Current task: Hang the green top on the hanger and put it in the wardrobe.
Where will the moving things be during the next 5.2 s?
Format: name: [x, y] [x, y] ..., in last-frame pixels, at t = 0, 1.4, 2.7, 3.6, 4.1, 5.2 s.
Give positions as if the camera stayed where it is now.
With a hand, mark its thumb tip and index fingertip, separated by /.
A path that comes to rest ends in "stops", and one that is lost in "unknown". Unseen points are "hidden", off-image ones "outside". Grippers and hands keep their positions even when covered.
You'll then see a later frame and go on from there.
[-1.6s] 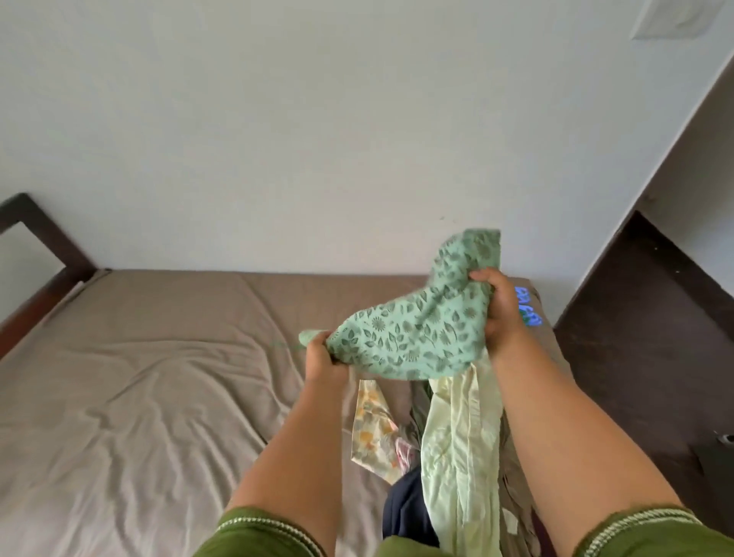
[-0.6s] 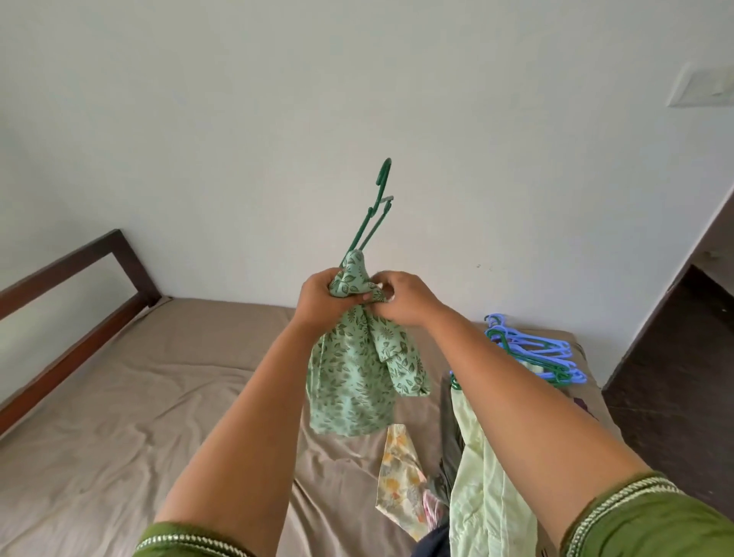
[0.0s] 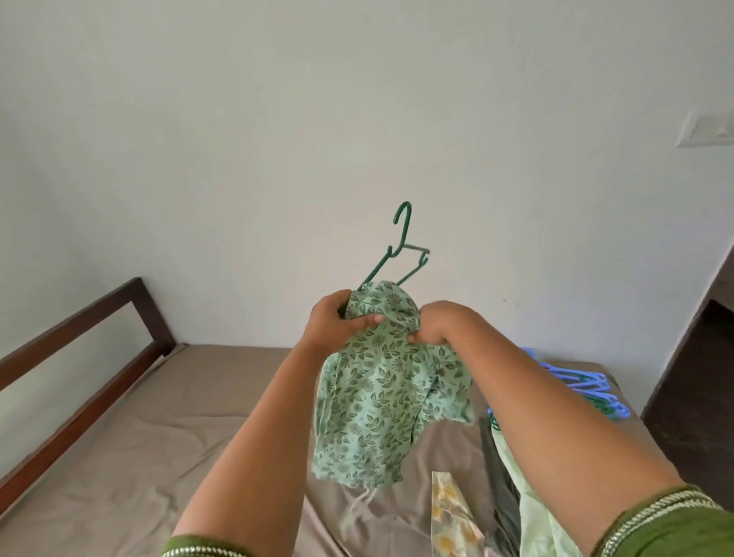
green leaf-print top: [378, 379] [358, 382] [367, 368] [365, 413] [380, 384] [389, 496]
green plastic hanger: [396, 253] [370, 292] [343, 272] [380, 314] [352, 292] [427, 417]
left hand: [384, 319]/[368, 311] [299, 310]/[272, 334] [313, 359]/[301, 319] [338, 375]/[312, 358] [328, 358]/[295, 343] [347, 419]/[338, 421]
right hand: [412, 341]/[424, 332] [309, 302]/[329, 255] [418, 275]/[415, 289] [391, 347]/[403, 361] [433, 329]/[441, 312] [463, 438]/[475, 453]

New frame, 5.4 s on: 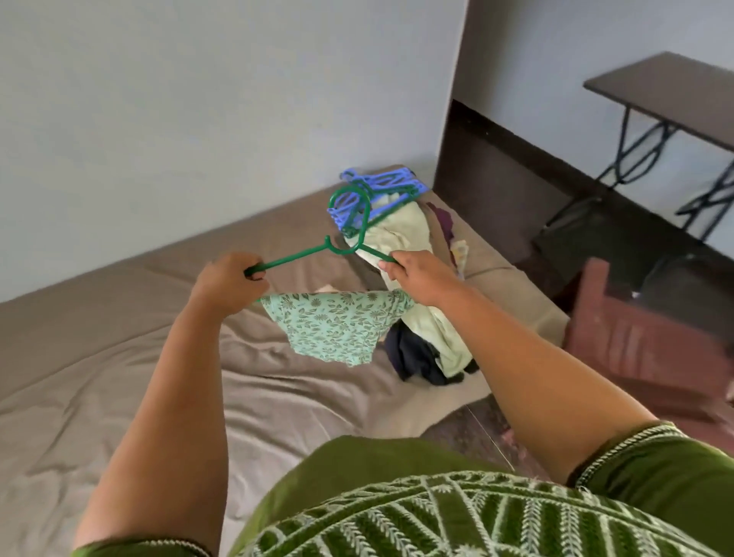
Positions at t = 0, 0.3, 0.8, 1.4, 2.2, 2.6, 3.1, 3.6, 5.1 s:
green leaf-print top: [335, 324] [431, 455] outside outside outside outside hidden hidden hidden
green plastic hanger: [344, 250] [462, 380] outside outside hidden hidden hidden hidden hidden
left hand: [256, 281]/[253, 286] [350, 392]/[344, 397] outside outside outside unknown
right hand: [382, 263]/[399, 277] [495, 391]/[514, 410] outside outside outside outside unknown

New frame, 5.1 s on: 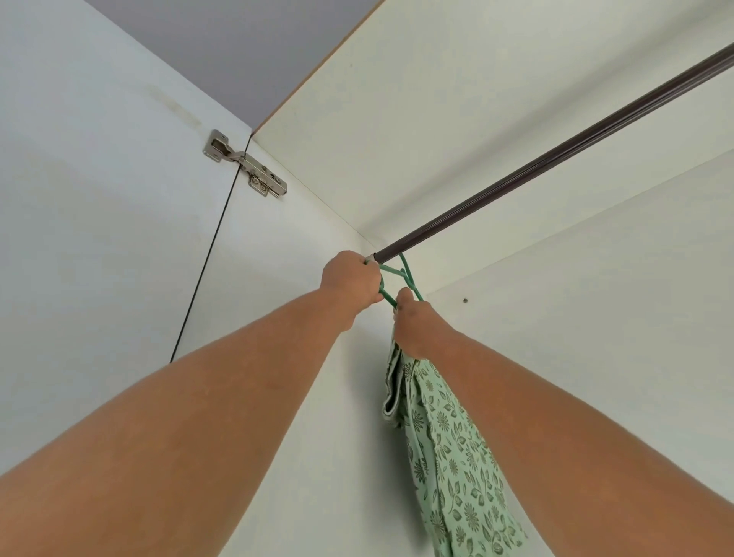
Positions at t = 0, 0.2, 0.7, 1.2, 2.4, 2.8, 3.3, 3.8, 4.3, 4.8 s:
green leaf-print top: [450, 459] [433, 462] [430, 450] [415, 487] [416, 477] [429, 487] [394, 513] outside hidden hidden
green plastic hanger: [405, 276] [403, 276] [397, 263] [390, 279] [387, 273] stops
left hand: [370, 266]/[380, 279] [363, 261]/[373, 272] [342, 262]/[350, 268] [327, 273]/[332, 282] [365, 380]/[372, 352] [372, 430]/[384, 418] [352, 430]/[369, 418] [350, 423]/[332, 364] outside/[5, 284] unknown
right hand: [406, 318]/[402, 310] [401, 320]/[393, 308] [391, 311]/[383, 294] [381, 330]/[372, 315] [373, 326]/[378, 296] [384, 414]/[386, 347] [383, 427]/[390, 364] [388, 410]/[399, 351] [283, 475]/[365, 315] unknown

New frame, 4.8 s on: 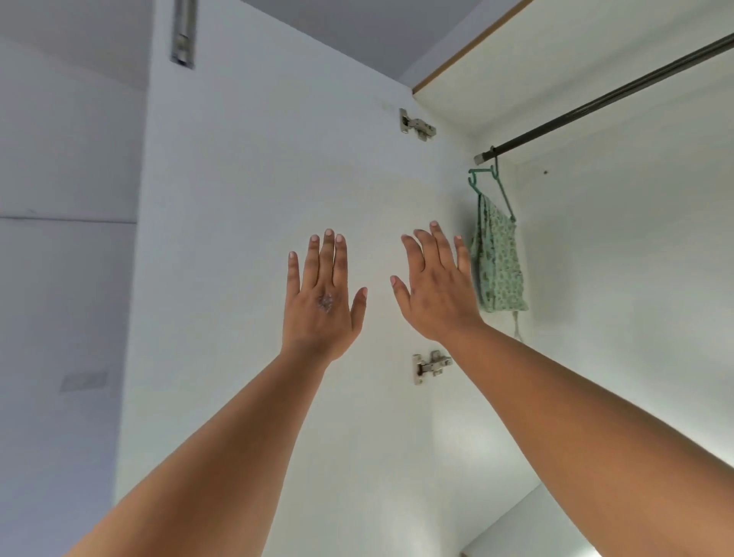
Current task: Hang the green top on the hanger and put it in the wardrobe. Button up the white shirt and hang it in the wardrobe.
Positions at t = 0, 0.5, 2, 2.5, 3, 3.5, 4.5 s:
left hand: [360, 286]/[334, 238] [60, 324]/[19, 247] outside outside outside outside outside
right hand: [397, 275]/[412, 239] [136, 302]/[175, 250] outside outside outside outside outside

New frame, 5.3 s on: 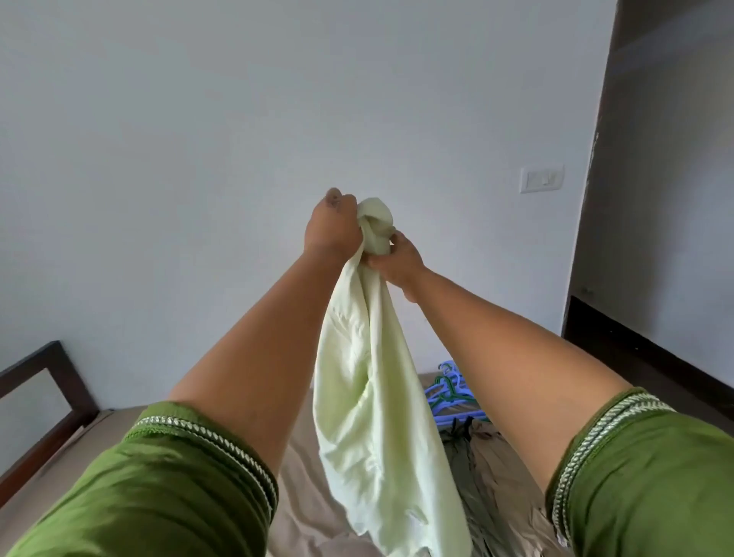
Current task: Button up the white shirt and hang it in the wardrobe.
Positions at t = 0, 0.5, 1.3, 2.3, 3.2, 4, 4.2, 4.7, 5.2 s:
white collared shirt: [373, 396] [355, 358] [356, 373] [321, 405] outside outside outside outside outside
left hand: [341, 224]/[346, 219] [319, 218]/[308, 225] [262, 263]/[271, 266] [320, 294]/[314, 294] [274, 448]/[277, 452] [283, 446]/[256, 450] [280, 475]/[268, 471] [261, 501]/[249, 501] [291, 486]/[290, 486]
right hand: [359, 255]/[374, 238] [390, 209]/[393, 207] [392, 241]/[388, 245] [315, 264]/[308, 267] [287, 452]/[277, 459] [315, 436]/[355, 438] [351, 471]/[356, 472] [361, 489]/[360, 484] [348, 472]/[357, 470]

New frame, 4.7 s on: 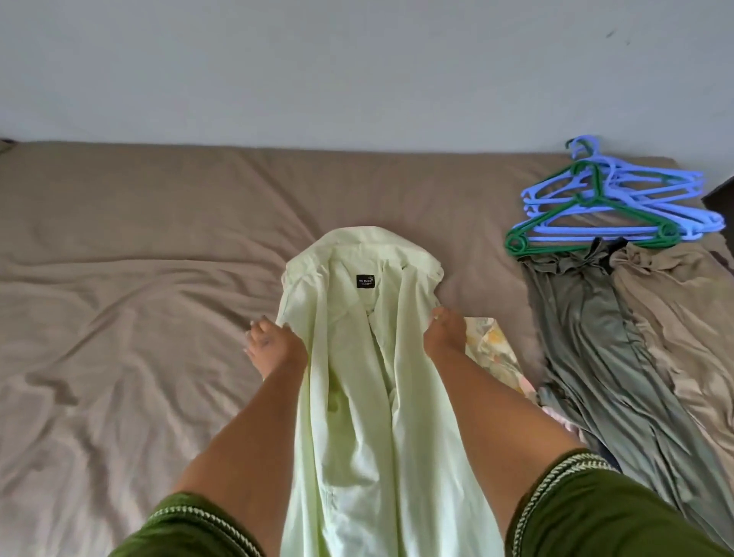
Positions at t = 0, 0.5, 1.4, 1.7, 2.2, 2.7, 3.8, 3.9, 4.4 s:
white collared shirt: [378, 408] [381, 396] [356, 393] [351, 393] [367, 392] [373, 404] [381, 433] stops
left hand: [281, 327]/[261, 321] [331, 314]/[329, 311] [310, 322]/[297, 329] [369, 343]/[378, 315] [368, 320]/[381, 321] [378, 313]/[381, 316] stops
right hand: [442, 328]/[435, 316] [421, 299]/[432, 295] [360, 327]/[363, 328] [387, 316]/[386, 319] [389, 314]/[387, 319] [396, 307]/[397, 308] [393, 312]/[392, 315] stops

